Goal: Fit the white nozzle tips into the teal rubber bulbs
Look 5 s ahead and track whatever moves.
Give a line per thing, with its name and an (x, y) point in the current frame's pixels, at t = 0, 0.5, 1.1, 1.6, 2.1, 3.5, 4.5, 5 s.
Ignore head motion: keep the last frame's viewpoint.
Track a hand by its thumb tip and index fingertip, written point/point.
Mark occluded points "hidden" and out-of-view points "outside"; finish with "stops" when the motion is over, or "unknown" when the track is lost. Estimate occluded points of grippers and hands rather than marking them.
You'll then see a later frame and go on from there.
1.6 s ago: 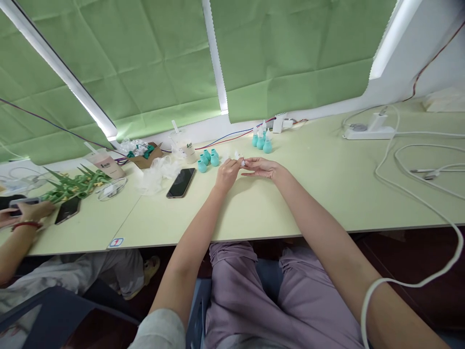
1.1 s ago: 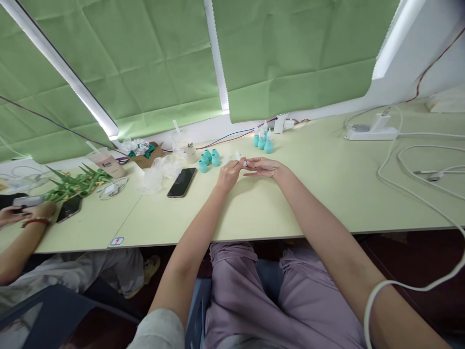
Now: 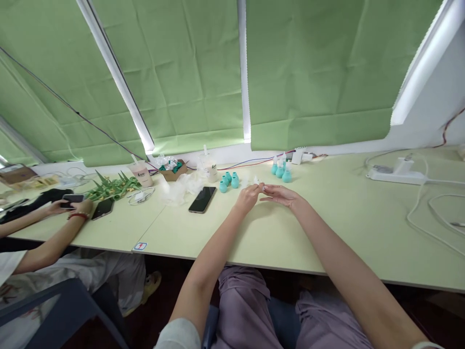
white plastic nozzle cap: (262, 186) (259, 184) (260, 184) (261, 186) (264, 187) (267, 185) (285, 191) (285, 191)
left hand: (259, 189)/(263, 185) (257, 187)/(259, 181) (255, 186)/(258, 182) (256, 188)/(262, 183) (257, 189)/(264, 183) (266, 183)/(263, 174) (239, 180)/(240, 179) (236, 181)/(237, 179)
right hand: (264, 189)/(263, 186) (260, 186)/(259, 183) (261, 185)/(260, 185) (264, 189)/(260, 186) (267, 188)/(265, 188) (268, 179)/(267, 181) (285, 195)/(287, 190) (266, 189)/(263, 183)

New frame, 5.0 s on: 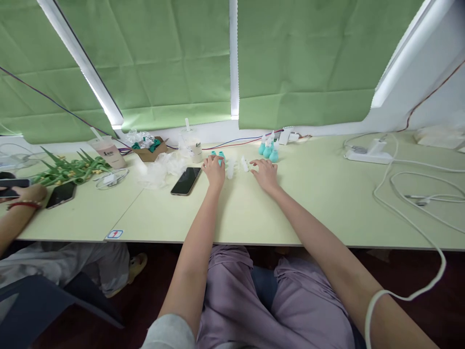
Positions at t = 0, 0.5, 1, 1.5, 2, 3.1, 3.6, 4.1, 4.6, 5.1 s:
white nozzle tip: hidden hidden hidden (235, 161) (217, 156) (216, 156) (217, 155) (224, 156) (242, 164) (248, 169)
left hand: (222, 161)/(223, 159) (217, 158)/(219, 157) (227, 157)/(229, 156) (235, 162)/(236, 157) (219, 154)/(217, 152) (219, 154)/(217, 154) (219, 152)/(219, 153) (222, 151)/(226, 152) (243, 157)/(244, 160) (250, 161)/(249, 166)
right hand: (253, 169)/(250, 163) (232, 169)/(231, 166) (235, 166)/(235, 164) (247, 165)/(242, 159) (239, 171)/(237, 166) (230, 170)/(229, 168) (239, 168)/(239, 169) (243, 167)/(240, 169) (248, 157)/(248, 158) (254, 163)/(254, 165)

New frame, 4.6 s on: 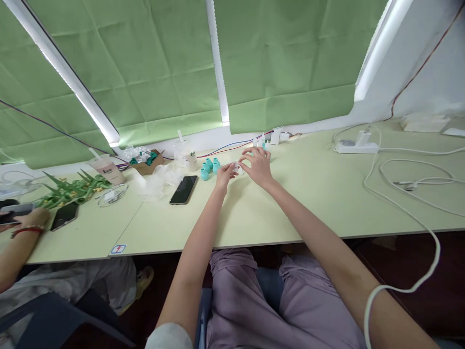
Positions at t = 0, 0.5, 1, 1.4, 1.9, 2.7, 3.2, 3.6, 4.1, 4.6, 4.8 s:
white plastic nozzle cap: hidden hidden hidden hidden hidden hidden hidden (265, 171) (258, 165) (254, 168) (255, 171)
white nozzle tip: (236, 169) (242, 173) (241, 172) (243, 170) (245, 169) (247, 172) (247, 168) (247, 172) (245, 168) (249, 169) (250, 173)
left hand: (236, 162)/(238, 165) (243, 165)/(243, 170) (245, 166)/(246, 170) (245, 166)/(247, 167) (246, 165)/(249, 169) (250, 168)/(253, 174) (248, 168)/(251, 172) (251, 171)/(252, 172) (249, 171)/(248, 166) (252, 172)/(251, 175) (251, 176)/(251, 180)
right hand: (240, 162)/(241, 162) (246, 167)/(247, 168) (245, 166)/(244, 168) (245, 166)/(245, 165) (251, 163)/(248, 161) (248, 168)/(245, 165) (255, 161)/(252, 157) (265, 173)/(262, 170) (255, 164)/(255, 161) (252, 168)/(253, 165) (253, 172)/(254, 169)

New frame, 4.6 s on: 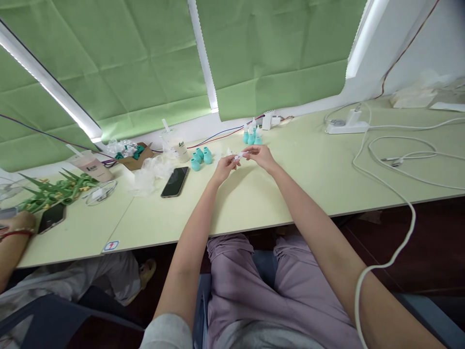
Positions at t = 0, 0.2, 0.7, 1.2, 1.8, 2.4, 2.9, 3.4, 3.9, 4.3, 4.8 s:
white plastic nozzle cap: (243, 155) (244, 158) (248, 161) (240, 159) (242, 155) (244, 151) (246, 152) (242, 160) (241, 160) (244, 162) (243, 166)
white nozzle tip: (238, 157) (239, 161) (244, 161) (238, 159) (239, 156) (240, 154) (243, 154) (243, 158) (244, 159) (247, 162) (246, 167)
teal rubber bulb: (195, 165) (195, 165) (195, 165) (195, 165) (192, 164) (229, 158) (233, 160) (234, 162) (235, 162) (237, 165) (238, 166)
left hand: (241, 160)/(242, 163) (241, 164)/(242, 168) (241, 166)/(244, 169) (240, 165)/(241, 154) (197, 163)/(188, 159) (233, 158)/(231, 156) (238, 160)/(235, 158) (238, 163)/(237, 160) (239, 163)/(240, 159) (242, 166)/(242, 160) (244, 167)/(242, 155)

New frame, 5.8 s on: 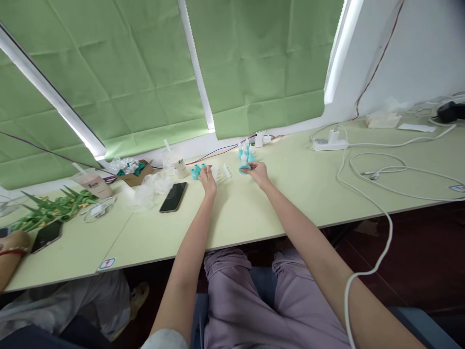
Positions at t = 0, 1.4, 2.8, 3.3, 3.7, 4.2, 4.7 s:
white plastic nozzle cap: (244, 158) (266, 144) (252, 151) stops
white nozzle tip: (244, 152) (265, 140) (252, 148) stops
teal rubber bulb: (245, 166) (266, 151) (251, 160) stops
white plastic nozzle cap: hidden (227, 176) (227, 176) (227, 176) (229, 174) (236, 169) (231, 171)
white nozzle tip: hidden (211, 180) (211, 180) (211, 180) (211, 180) (213, 180) (224, 175)
left hand: (207, 168)/(212, 167) (198, 175)/(206, 176) (204, 175)/(209, 176) (207, 176)/(208, 176) (209, 181)/(210, 174) (216, 179)/(213, 178) (226, 178)/(225, 174)
right hand: (238, 170)/(242, 167) (266, 154)/(269, 150) (261, 154)/(263, 144) (227, 173)/(227, 170) (230, 173)/(231, 173) (236, 165)/(239, 166) (231, 171)/(230, 169)

